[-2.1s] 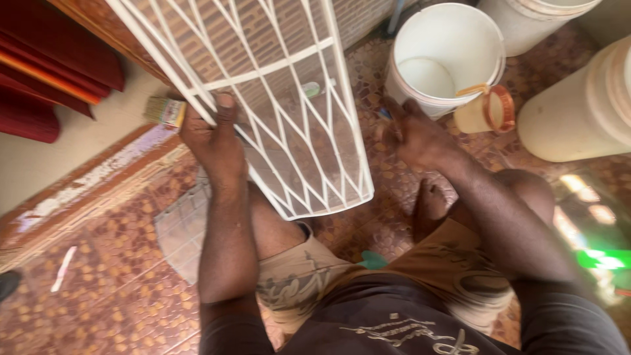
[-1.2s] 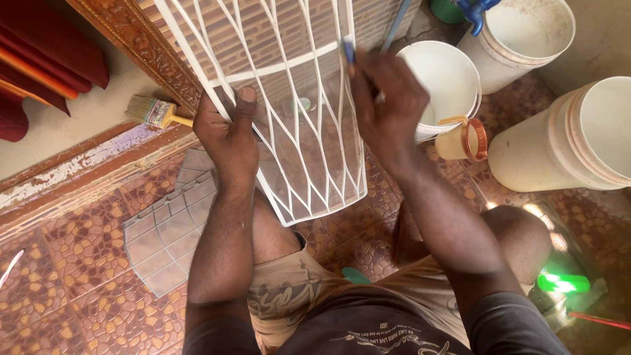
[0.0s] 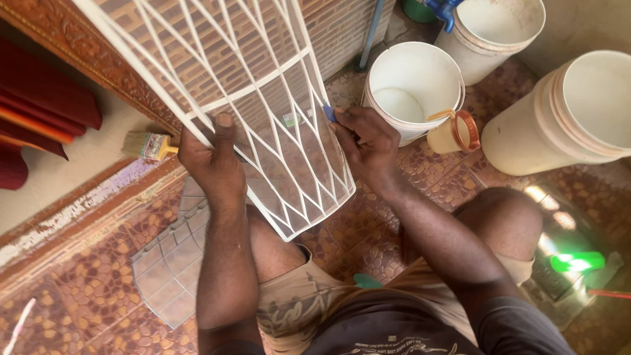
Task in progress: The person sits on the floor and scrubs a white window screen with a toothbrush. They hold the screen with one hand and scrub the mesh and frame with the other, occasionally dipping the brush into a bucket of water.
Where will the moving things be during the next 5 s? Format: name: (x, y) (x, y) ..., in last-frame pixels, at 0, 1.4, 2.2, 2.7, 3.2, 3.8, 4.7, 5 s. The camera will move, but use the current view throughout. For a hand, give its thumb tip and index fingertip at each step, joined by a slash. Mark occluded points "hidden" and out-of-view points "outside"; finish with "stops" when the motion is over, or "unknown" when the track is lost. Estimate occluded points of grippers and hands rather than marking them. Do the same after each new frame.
blue toothbrush: (340, 122) (328, 75) (344, 132) (333, 100) (325, 131) (313, 111) (304, 86) (317, 101)
left hand: (223, 118)/(217, 110) (223, 119)/(218, 115) (219, 115)/(214, 114) (222, 116)/(218, 114) (225, 118)/(216, 108) (222, 115)/(218, 115) (228, 119)/(225, 124) (230, 125)/(223, 118)
right hand: (332, 118)/(334, 109) (324, 75)/(325, 67) (343, 132)/(340, 128) (329, 102)/(334, 88) (320, 135)/(321, 127) (310, 114)/(314, 112) (308, 82)/(313, 86) (310, 100)/(319, 102)

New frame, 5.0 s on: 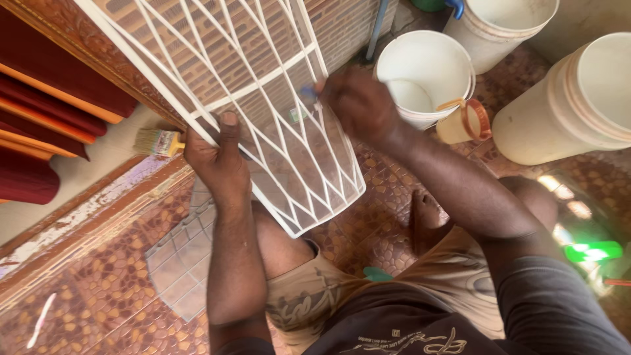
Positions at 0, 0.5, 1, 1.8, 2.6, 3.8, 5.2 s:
white mesh screen with lattice frame: (256, 84) (263, 86) (256, 86) (266, 102) (267, 122) (262, 119) (287, 101)
blue toothbrush: (317, 94) (398, 136) (434, 132) (403, 128) (382, 3) outside (363, 166)
left hand: (229, 120)/(222, 113) (229, 113)/(225, 119) (228, 115)/(221, 114) (215, 129)/(221, 129) (214, 129)/(229, 144) (205, 129)/(227, 131) (284, 152)/(259, 121)
right hand: (310, 93)/(320, 95) (400, 134)/(386, 133) (429, 114)/(411, 110) (412, 141)/(387, 116) (394, 10)/outside (317, 13)/(325, 32) (323, 167)/(325, 158)

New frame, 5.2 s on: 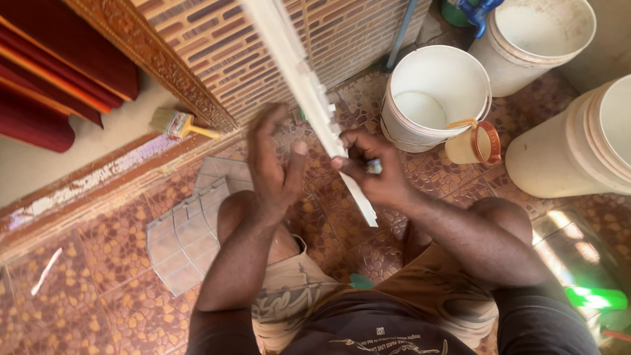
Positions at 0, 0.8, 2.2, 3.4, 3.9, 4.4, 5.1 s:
white mesh screen with lattice frame: (308, 94) (277, 94) (287, 108) (281, 133) (285, 134) stops
blue toothbrush: (373, 166) (335, 174) (339, 195) (333, 164) (341, 173) (340, 185) (340, 178)
left hand: (298, 140)/(279, 108) (314, 109)/(247, 75) (310, 131)/(253, 75) (290, 99)/(269, 80) (289, 99)/(271, 82) (290, 103)/(248, 70) (291, 105)/(246, 68)
right hand: (333, 162)/(336, 153) (315, 182)/(310, 174) (318, 184)/(314, 192) (326, 171)/(313, 171) (327, 180)/(319, 182) (323, 190)/(314, 189) (323, 190)/(313, 186)

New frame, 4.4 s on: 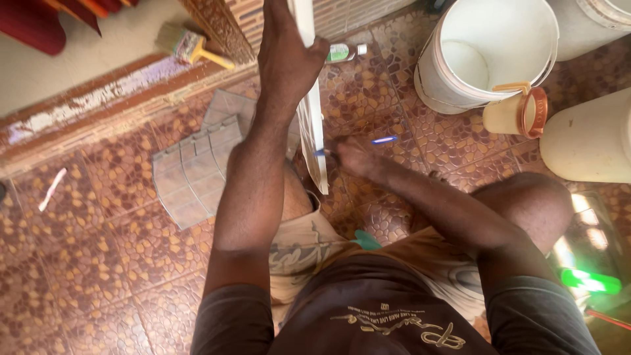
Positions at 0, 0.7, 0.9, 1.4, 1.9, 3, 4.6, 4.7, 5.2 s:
white mesh screen with lattice frame: (310, 79) (312, 77) (311, 78) (313, 77) (312, 78) (379, 33) outside outside outside
blue toothbrush: (357, 146) (358, 139) (361, 128) (359, 137) (360, 126) (353, 132) hidden hidden outside
left hand: (322, 40)/outside (322, 43)/outside (323, 36)/outside (323, 40)/outside (323, 36)/outside (394, 63)/outside (444, 202)/(469, 215) (451, 196)/(476, 200) (459, 170)/(471, 171)
right hand: (337, 148)/(327, 146) (337, 148)/(327, 143) (335, 141)/(331, 133) (337, 145)/(330, 141) (340, 140)/(334, 138) (350, 118)/(363, 90) unknown

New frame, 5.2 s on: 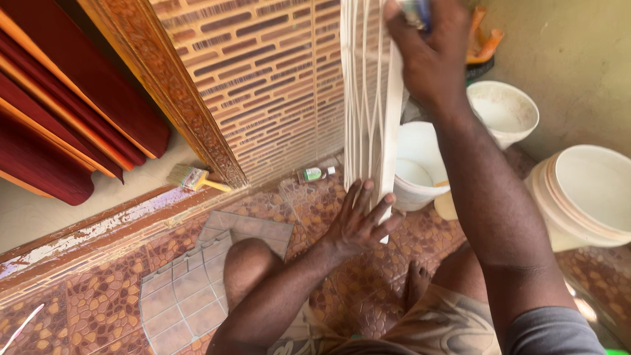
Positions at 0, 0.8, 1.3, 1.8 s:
white mesh screen with lattice frame: (371, 84) (341, 64) (336, 69) (331, 69)
blue toothbrush: (418, 12) (409, 95) (390, 57) (370, 15)
left hand: (397, 211)/(399, 206) (363, 159)/(346, 153) (345, 158)/(335, 149) (345, 163)/(327, 145)
right hand: (397, 11)/(408, 0) (411, 98)/(397, 84) unknown

